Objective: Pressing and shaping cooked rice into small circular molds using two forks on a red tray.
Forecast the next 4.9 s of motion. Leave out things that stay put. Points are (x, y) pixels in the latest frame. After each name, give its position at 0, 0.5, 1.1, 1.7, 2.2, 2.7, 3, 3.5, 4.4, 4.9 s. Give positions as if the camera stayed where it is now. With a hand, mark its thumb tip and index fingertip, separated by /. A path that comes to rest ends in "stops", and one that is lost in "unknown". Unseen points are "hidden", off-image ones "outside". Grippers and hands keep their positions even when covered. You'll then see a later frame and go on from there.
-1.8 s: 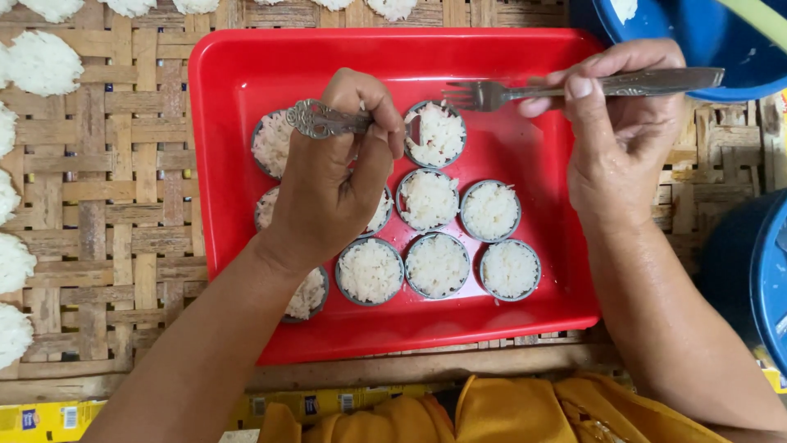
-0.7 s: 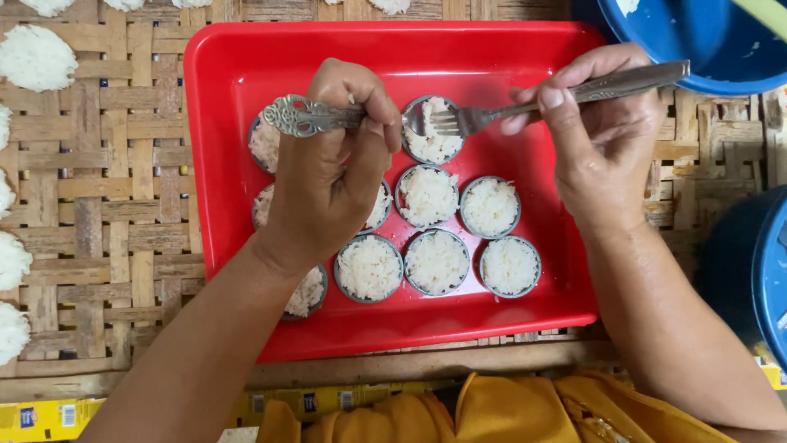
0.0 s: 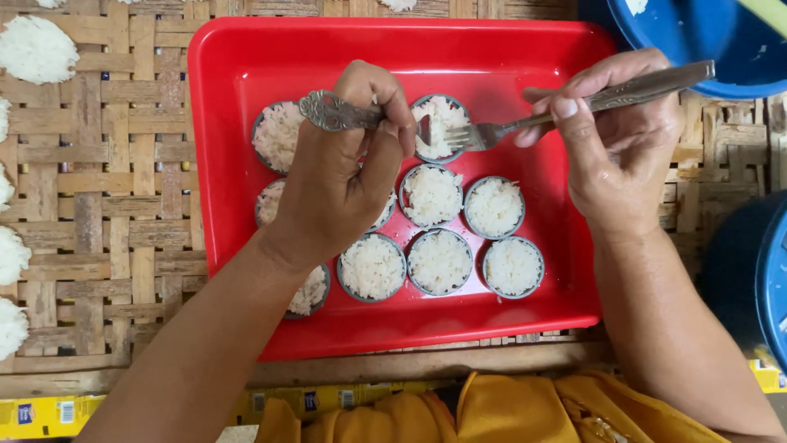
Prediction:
metal utensil with ornate handle: (363, 117) (362, 119) (365, 117) (368, 113) (371, 114) (368, 115) (370, 116) (369, 116) (387, 125) (391, 129)
metal fork with long slim handle: (579, 106) (576, 111) (590, 96) (577, 99) (569, 91) (577, 87) (574, 84) (581, 86) (596, 103) (585, 114)
left hand: (393, 122)/(404, 128) (393, 122)/(406, 132) (395, 119)/(406, 126) (398, 114)/(409, 120) (397, 115)/(410, 123) (397, 117)/(408, 124) (397, 118)/(410, 126) (398, 119)/(409, 125) (415, 128)/(422, 141) (417, 132)/(427, 141)
right hand: (563, 92)/(581, 91) (557, 98)/(578, 96) (571, 80)/(587, 80) (558, 88)/(571, 87) (558, 79)/(575, 76) (568, 70)/(587, 73) (565, 72)/(585, 69) (570, 71)/(589, 68) (580, 86)/(602, 82) (561, 94)/(574, 94)

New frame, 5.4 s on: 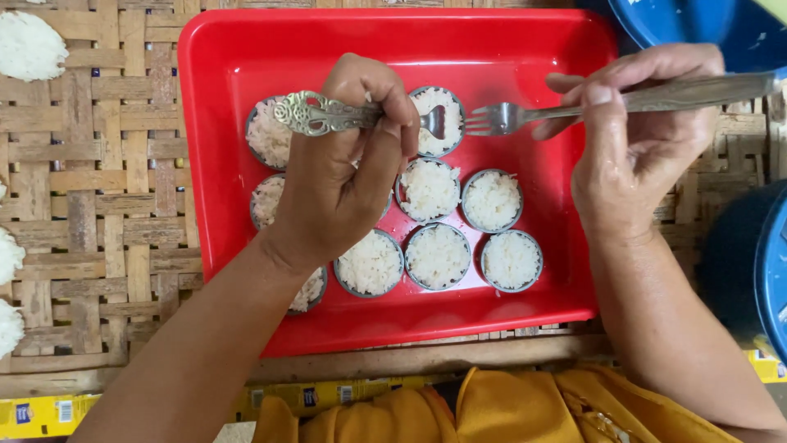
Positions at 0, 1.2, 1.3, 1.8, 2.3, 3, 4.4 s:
metal utensil with ornate handle: (358, 117) (381, 119) (378, 120) (373, 113) (368, 111) (346, 102) (345, 106)
metal fork with long slim handle: (617, 103) (594, 105) (590, 107) (591, 90) (588, 97) (577, 103) (582, 105)
left hand: (392, 113)/(404, 127) (407, 123)/(419, 135) (409, 119)/(416, 133) (402, 118)/(412, 126) (394, 120)/(409, 126) (376, 105)/(390, 111) (373, 114)/(390, 121)
right hand: (608, 76)/(624, 73) (581, 78)/(591, 82) (573, 83)/(583, 86) (579, 66)/(599, 70) (575, 76)/(600, 75) (560, 85)/(583, 81) (567, 87)/(590, 84)

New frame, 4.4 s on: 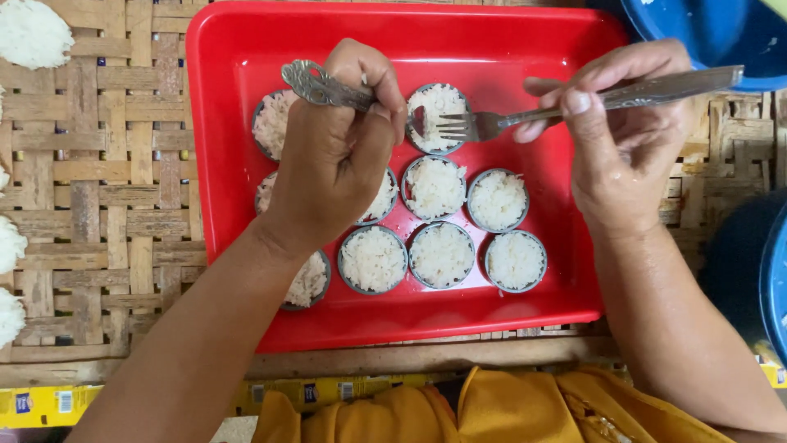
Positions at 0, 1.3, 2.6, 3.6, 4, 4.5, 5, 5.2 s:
metal utensil with ornate handle: (353, 98) (341, 87) (347, 89) (343, 83) (347, 83) (350, 85) (342, 81) (340, 81)
metal fork with long slim handle: (589, 103) (579, 102) (573, 90) (533, 114) (545, 119) (546, 121) (545, 116) (534, 120)
left hand: (380, 108)/(397, 115) (371, 97)/(382, 99) (377, 101)/(390, 101) (369, 94)/(382, 91) (372, 95)/(385, 91) (377, 94)/(391, 92) (369, 92)/(382, 88) (367, 90)/(380, 87)
right hand: (574, 85)/(597, 82) (563, 83)/(584, 83) (570, 78)/(580, 68) (521, 110)/(530, 108) (535, 116)/(545, 112) (534, 115)/(544, 111) (540, 110)/(548, 106) (527, 116)/(531, 106)

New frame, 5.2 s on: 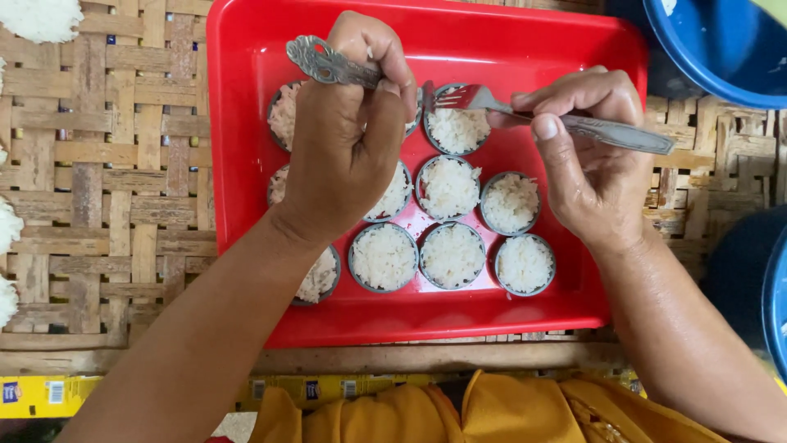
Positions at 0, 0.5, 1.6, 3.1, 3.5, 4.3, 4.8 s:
metal utensil with ornate handle: (360, 75) (350, 73) (369, 81) (382, 161) (356, 197) (329, 198) (329, 193)
metal fork with long slim handle: (552, 122) (587, 112) (593, 91) (596, 185) (581, 181) (574, 183) (575, 195)
left hand: (387, 86)/(401, 83) (375, 84)/(389, 79) (393, 87)/(408, 85) (408, 172)/(419, 182) (382, 199)/(394, 212) (359, 200)/(370, 204) (359, 197)/(372, 198)
right hand: (545, 118)/(549, 108) (581, 98)/(590, 90) (579, 76)/(591, 77) (598, 166)/(611, 163) (573, 161)/(576, 164) (560, 166)/(572, 169) (561, 179)/(569, 182)

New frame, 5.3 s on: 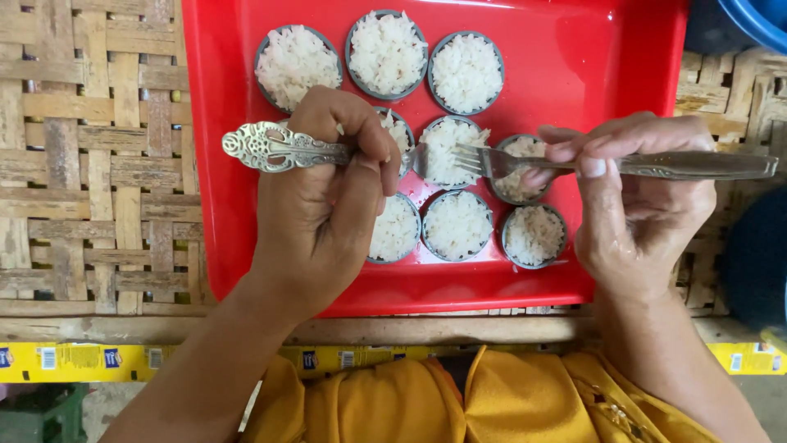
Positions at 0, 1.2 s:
metal utensil with ornate handle: (325, 153) (342, 163)
left hand: (362, 157)/(375, 163) (379, 162)/(396, 181)
right hand: (593, 146)/(602, 149) (612, 134)/(624, 134)

